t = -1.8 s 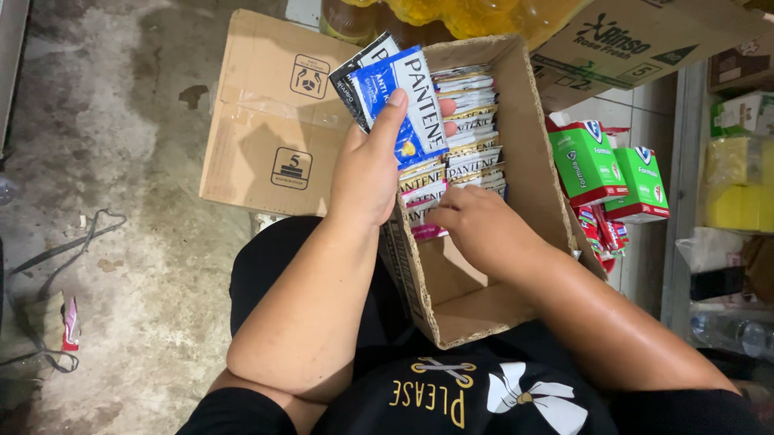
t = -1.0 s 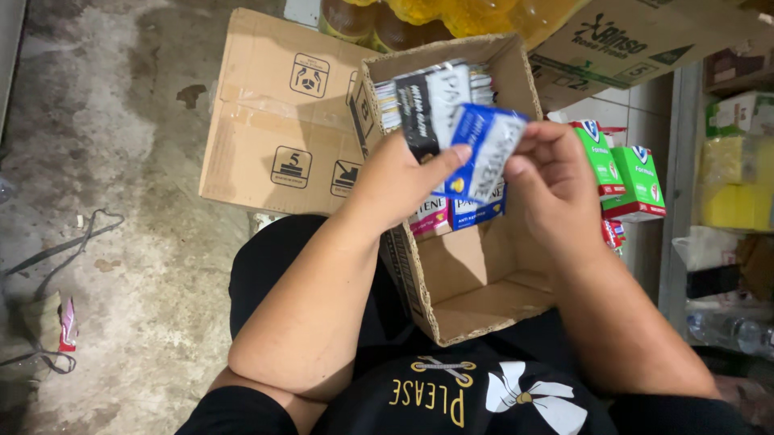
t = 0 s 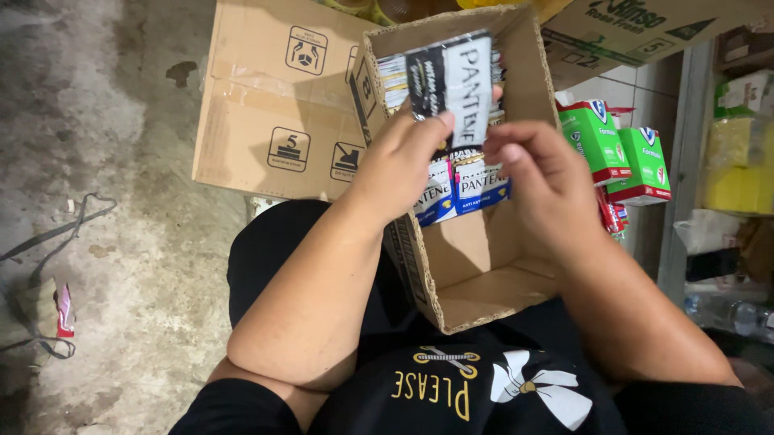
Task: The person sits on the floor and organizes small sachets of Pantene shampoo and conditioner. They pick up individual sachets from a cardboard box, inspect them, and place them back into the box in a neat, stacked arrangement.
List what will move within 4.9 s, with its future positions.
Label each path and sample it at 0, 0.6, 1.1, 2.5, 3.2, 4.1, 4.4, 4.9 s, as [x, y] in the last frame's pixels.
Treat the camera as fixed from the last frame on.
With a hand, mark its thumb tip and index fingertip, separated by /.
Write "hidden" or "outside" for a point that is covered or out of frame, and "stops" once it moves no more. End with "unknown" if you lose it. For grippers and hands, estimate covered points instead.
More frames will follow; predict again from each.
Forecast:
black Pantene sachet: [451, 94] [428, 200] [429, 196] [434, 203] stops
bunch of Pantene sachets: hidden hidden hidden hidden [537, 209] [674, 171] [703, 269] [552, 242]
left hand: [448, 115]/[486, 96] [405, 71]/[408, 36] [408, 72]/[415, 44] [348, 103]/[319, 29] [353, 114]/[323, 26] [499, 116]/[399, 8] [674, 327]/[636, 165] [576, 256]/[595, 198]
right hand: [506, 150]/[495, 132] [449, 203]/[438, 198] [446, 237]/[423, 217] [611, 216]/[616, 203] [529, 239]/[551, 189] [672, 193]/[669, 156] [717, 296]/[656, 216] [598, 251]/[588, 212]

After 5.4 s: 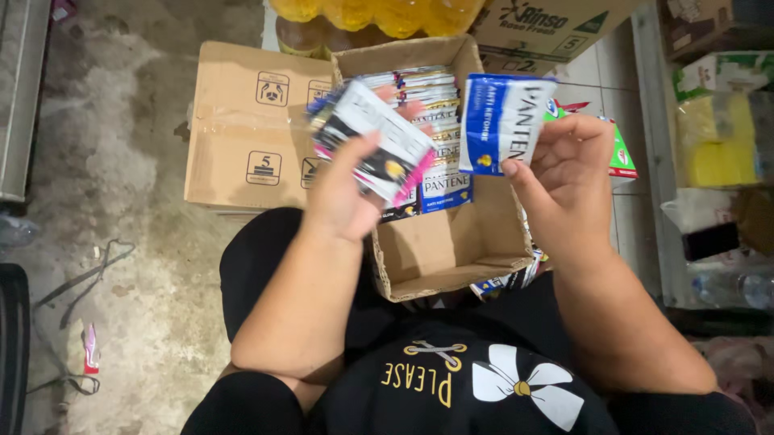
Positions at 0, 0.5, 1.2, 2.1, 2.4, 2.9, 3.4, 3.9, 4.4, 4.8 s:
bunch of Pantene sachets: [373, 139] [337, 125] [346, 129] [369, 135] [397, 151] [350, 133] [350, 134] [351, 134] [366, 135] [386, 146]
blue Pantene sachet: [507, 124] [391, 201] stops
black Pantene sachet: [377, 145] [329, 120] [337, 117] [364, 121] [397, 146] [424, 174] [428, 182] stops
pink Pantene sachet: hidden hidden hidden hidden [372, 157] [360, 136] [360, 138] [359, 137] [374, 138] [402, 158]
gold Pantene sachet: hidden hidden hidden [335, 110] [380, 129] [318, 114] [320, 114] [320, 115] [337, 112] [371, 127]
left hand: [376, 138]/[388, 95] [344, 122]/[345, 81] [353, 126]/[359, 86] [378, 137]/[385, 109] [416, 161]/[416, 122] [360, 125]/[360, 95] [361, 126]/[361, 97] [361, 126]/[361, 96] [373, 137]/[380, 106] [405, 156]/[408, 125]
right hand: [511, 167]/[541, 141] [426, 202]/[409, 202] [417, 210]/[394, 197] [440, 176]/[442, 170] [440, 165]/[447, 142] [461, 177]/[454, 171] [459, 193]/[443, 183] [454, 212]/[436, 199] [448, 198]/[442, 188] [443, 165]/[448, 158]

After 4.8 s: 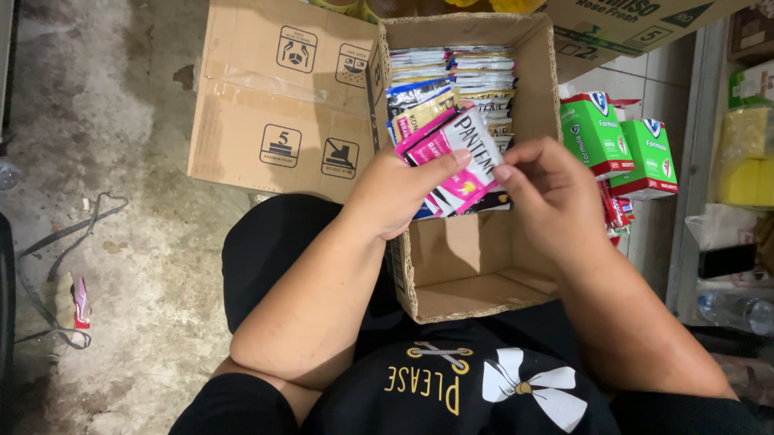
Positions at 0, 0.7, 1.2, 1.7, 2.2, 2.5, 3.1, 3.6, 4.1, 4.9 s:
bunch of Pantene sachets: [438, 143] [403, 121] [404, 121] [403, 120] [425, 130] [390, 111] [377, 114] [418, 125] [358, 109] [364, 111]
pink Pantene sachet: [457, 161] [478, 188] [483, 189] [484, 185] [477, 181] stops
black Pantene sachet: hidden [419, 131] [419, 130] [418, 130] [448, 140] [460, 156] [426, 200] [427, 202] hidden hidden
pink Pantene sachet: hidden hidden hidden hidden [401, 124] [396, 124] [390, 122] [436, 136] [442, 196] [431, 196]
gold Pantene sachet: [423, 117] [369, 94] [370, 95] [369, 93] [395, 100] [381, 91] [340, 90] [399, 93] [362, 111] [369, 111]
left hand: [461, 159]/[466, 119] [425, 117]/[422, 78] [425, 116]/[424, 78] [423, 118]/[421, 77] [445, 133]/[452, 99] [425, 114]/[432, 83] [386, 100]/[385, 66] [438, 129]/[448, 96] [361, 94]/[369, 60] [372, 95]/[380, 64]
right hand: [501, 172]/[507, 164] [518, 196]/[506, 188] [503, 220]/[488, 203] [495, 226]/[474, 208] [494, 175]/[507, 149] [496, 175]/[495, 164] [454, 216]/[432, 202] [496, 161]/[499, 140] [476, 195]/[468, 189] [461, 211]/[444, 194]

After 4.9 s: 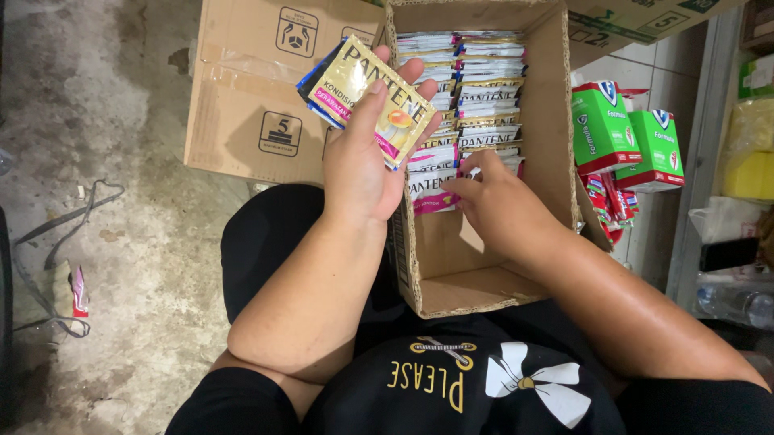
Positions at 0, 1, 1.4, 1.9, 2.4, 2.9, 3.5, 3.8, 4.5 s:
bunch of Pantene sachets: [366, 101] [383, 101] [386, 100] [393, 103] [437, 113] [366, 91] [367, 92] [404, 106] [418, 111]
gold Pantene sachet: [373, 103] [440, 216] [434, 200] [434, 210] [434, 204] [434, 204] [434, 204] [434, 204] hidden
blue Pantene sachet: hidden [392, 109] [394, 109] [402, 113] [457, 123] [465, 226] [439, 220] [439, 220] [439, 197]
black Pantene sachet: hidden hidden hidden hidden [415, 102] [370, 95] [370, 95] [408, 112] [420, 116]
blue Pantene sachet: hidden hidden hidden hidden hidden [318, 68] [320, 64] [377, 61] [400, 63]
left hand: [375, 85]/[384, 52] [398, 87]/[415, 53] [403, 90]/[417, 56] [393, 91]/[428, 51] [454, 122]/[475, 108] [386, 82]/[392, 50] [387, 84]/[395, 50] [414, 96]/[439, 72] [427, 99]/[461, 78]
right hand: [464, 206]/[447, 189] [469, 204]/[464, 193] [469, 217]/[445, 197] [472, 229]/[453, 201] [499, 173]/[515, 137] [493, 211]/[489, 203] [466, 246]/[449, 210] [469, 259]/[444, 215] [448, 250]/[422, 217]

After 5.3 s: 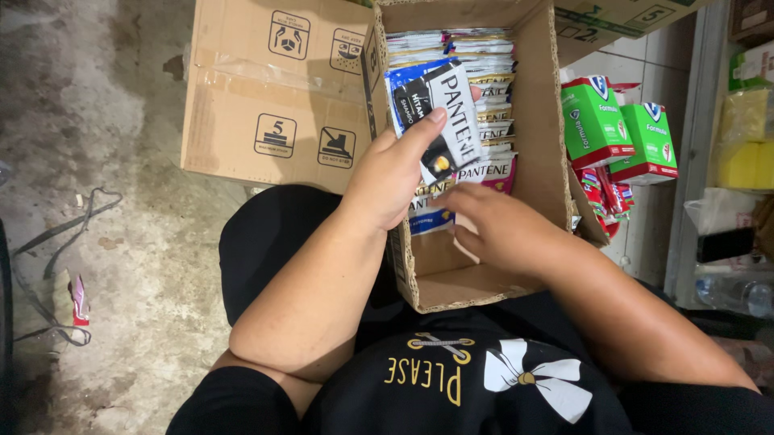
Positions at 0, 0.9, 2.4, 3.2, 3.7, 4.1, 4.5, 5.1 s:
black Pantene sachet: [438, 123] [459, 194] [432, 197] [434, 235] stops
blue Pantene sachet: [408, 80] [396, 92] [397, 95] [450, 118] [481, 190] [477, 184] [481, 183] [495, 193]
left hand: [437, 114]/[459, 111] [422, 101]/[438, 76] [425, 101]/[441, 75] [445, 122]/[480, 97] [441, 110]/[455, 82] stops
right hand: [454, 233]/[435, 203] [489, 200]/[479, 188] [445, 248]/[422, 220] [475, 195]/[472, 162] [523, 184]/[516, 174] [507, 189]/[497, 177] [503, 195]/[493, 184] [514, 219]/[501, 197]

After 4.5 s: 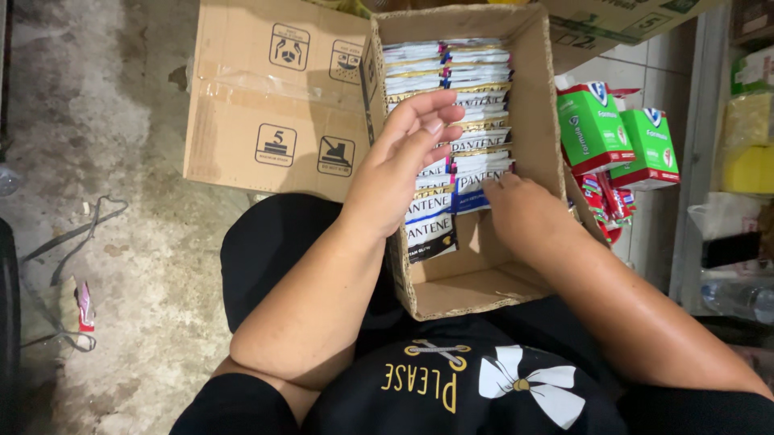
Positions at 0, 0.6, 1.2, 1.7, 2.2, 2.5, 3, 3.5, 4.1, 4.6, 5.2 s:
blue Pantene sachet: [480, 190] [495, 202] stops
bunch of mixed Pantene sachets: hidden hidden hidden [546, 227] [546, 227] [545, 228] [557, 237] [661, 190] [563, 211] [487, 161] [490, 162]
black Pantene sachet: hidden hidden hidden hidden hidden hidden hidden [629, 235] [535, 246] [510, 204] [543, 211]
left hand: [434, 125]/[452, 99] [436, 120]/[452, 98] [435, 122]/[436, 85] [400, 121]/[400, 96] [402, 137]/[394, 111] [397, 137]/[390, 112] [403, 132]/[400, 106] [435, 146]/[436, 111] [520, 279]/[529, 169] [485, 184]/[500, 158] [484, 181]/[488, 159]
right hand: [502, 202]/[492, 191] [513, 226]/[500, 204] [652, 197]/[648, 186] [558, 233]/[545, 201] [552, 228]/[542, 202] [553, 229]/[545, 211] [554, 251]/[549, 218] [638, 217]/[651, 177] [535, 221]/[554, 166] [528, 190]/[556, 161] [578, 212]/[585, 203]

